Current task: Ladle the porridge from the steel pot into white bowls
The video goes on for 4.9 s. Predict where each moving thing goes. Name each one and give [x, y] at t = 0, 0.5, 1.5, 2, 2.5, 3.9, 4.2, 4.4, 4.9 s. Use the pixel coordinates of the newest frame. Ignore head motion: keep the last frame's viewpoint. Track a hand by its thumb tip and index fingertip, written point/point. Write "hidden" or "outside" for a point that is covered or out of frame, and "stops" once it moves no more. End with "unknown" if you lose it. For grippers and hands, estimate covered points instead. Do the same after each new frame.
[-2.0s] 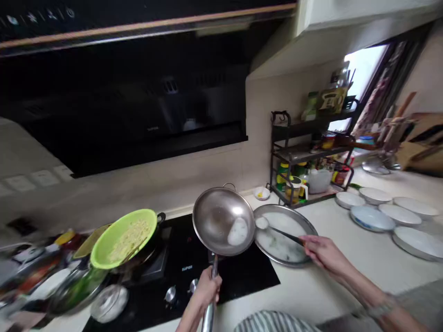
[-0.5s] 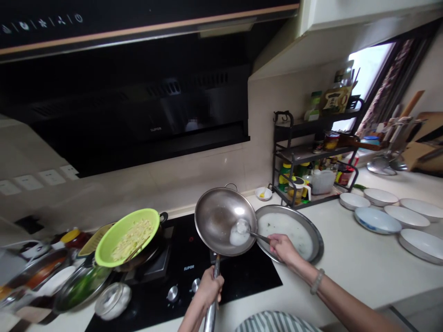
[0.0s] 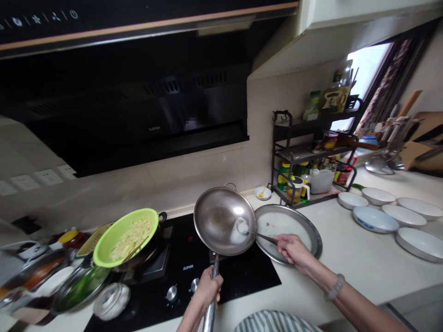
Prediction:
steel ladle: [256, 234] [282, 231] [257, 227] [254, 235] [259, 234] [256, 226] [254, 233] [253, 238] [267, 233]
right hand: [278, 242]/[274, 239] [311, 244]/[303, 241] [277, 241]/[267, 236] [271, 243]/[268, 242] [282, 244]/[278, 240] [269, 243]/[262, 239] unknown

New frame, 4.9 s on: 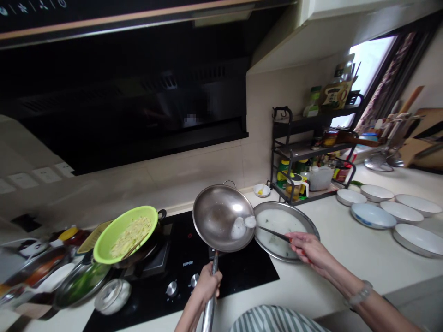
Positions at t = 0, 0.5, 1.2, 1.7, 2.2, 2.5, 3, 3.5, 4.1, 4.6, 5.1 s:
steel wok with long handle: [224, 219] [224, 219] [224, 218] [223, 218] [224, 218] [223, 218] [224, 220] [225, 220] [225, 219] [233, 216] [237, 213]
steel ladle: [266, 230] [292, 224] [257, 224] [252, 236] [273, 225] [288, 223] [281, 221] [251, 234] [275, 226] [298, 222] [266, 239]
left hand: [221, 276]/[217, 271] [220, 276]/[217, 271] [219, 276]/[218, 271] [220, 276]/[218, 272] [223, 270]/[218, 271] [224, 261]/[218, 270] [224, 281]/[220, 278] [224, 282]/[220, 279] [223, 286]/[220, 280] [228, 285]/[225, 278] [233, 283]/[228, 276]
right hand: [290, 240]/[285, 236] [317, 245]/[308, 238] [274, 238]/[265, 232] [270, 242]/[267, 240] [297, 236]/[292, 232] [313, 238]/[306, 235] [304, 246]/[295, 236] [268, 244]/[262, 242] [301, 241]/[296, 236] [320, 251]/[309, 242] [290, 252]/[282, 249]

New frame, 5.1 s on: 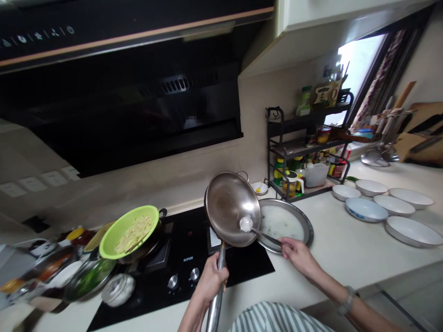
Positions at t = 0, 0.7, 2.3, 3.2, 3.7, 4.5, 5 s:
steel wok with long handle: [233, 209] [231, 209] [238, 205] [216, 214] stops
steel ladle: [260, 233] [291, 225] [292, 222] [300, 231] [298, 230] [284, 244] [268, 240]
left hand: [228, 273]/[224, 267] [228, 275]/[224, 268] [234, 256]/[230, 252] [210, 257]/[209, 256] [214, 273]/[223, 284] [286, 253]/[294, 266] [275, 255]/[277, 257]
right hand: [282, 244]/[276, 242] [316, 241]/[308, 236] [315, 237]/[306, 234] [326, 250]/[322, 246] [323, 250]/[321, 245] [293, 266]/[293, 265] [304, 257]/[310, 259]

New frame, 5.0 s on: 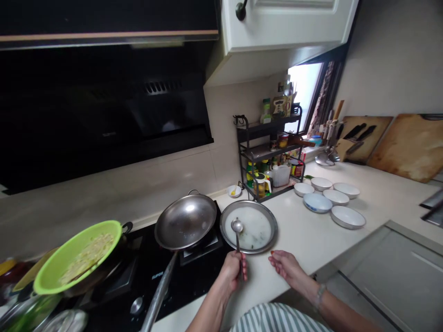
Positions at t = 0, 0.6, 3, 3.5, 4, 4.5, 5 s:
steel ladle: [237, 242] [251, 239] [255, 226] [268, 235] [269, 234] [269, 233] [275, 230]
white bowl with dark rim: [348, 218] [348, 218] hidden hidden [312, 219] [305, 215] [304, 216]
left hand: [244, 255]/[244, 256] [257, 245]/[259, 249] [257, 237]/[256, 238] [266, 245]/[271, 256] unknown
right hand: [269, 252]/[273, 254] [279, 235]/[278, 235] unknown

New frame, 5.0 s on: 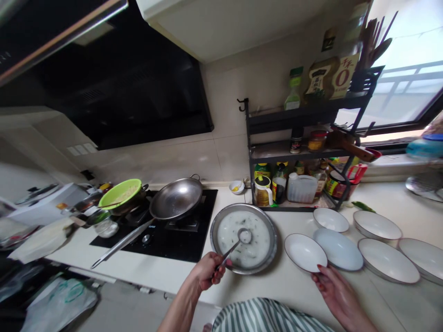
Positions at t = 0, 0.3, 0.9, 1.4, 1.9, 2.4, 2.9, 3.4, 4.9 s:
steel ladle: [234, 247] [235, 247] [251, 242] [275, 254] [248, 238] [237, 245] [239, 245] [245, 244] [232, 241]
white bowl with dark rim: [305, 253] [304, 253] [298, 251] [296, 249] [298, 251] [301, 257] stops
left hand: [227, 258]/[230, 263] [228, 258]/[233, 262] [242, 254]/[245, 259] [259, 268]/[262, 277] [242, 252]/[244, 260] [230, 259]/[232, 266] [232, 256]/[234, 260] [236, 256]/[241, 260] [230, 255]/[230, 261]
right hand: [317, 266]/[322, 264] [315, 266]/[320, 262] [311, 263]/[316, 262] [309, 261]/[313, 258] [312, 264]/[316, 261] [316, 270]/[321, 270] [315, 271]/[320, 272] [315, 270]/[319, 271] [314, 269]/[318, 267]

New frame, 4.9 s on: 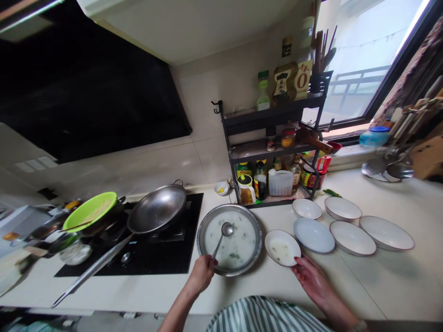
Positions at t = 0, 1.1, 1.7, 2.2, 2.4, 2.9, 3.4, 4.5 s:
steel ladle: [219, 243] [224, 245] [232, 245] [249, 249] [258, 252] [241, 241] [229, 249] [222, 247]
left hand: [218, 259]/[218, 265] [216, 259]/[220, 263] [223, 259]/[226, 264] [240, 264]/[243, 272] [245, 267]/[250, 277] [232, 259]/[235, 268] [222, 262]/[224, 270] [216, 261]/[217, 266]

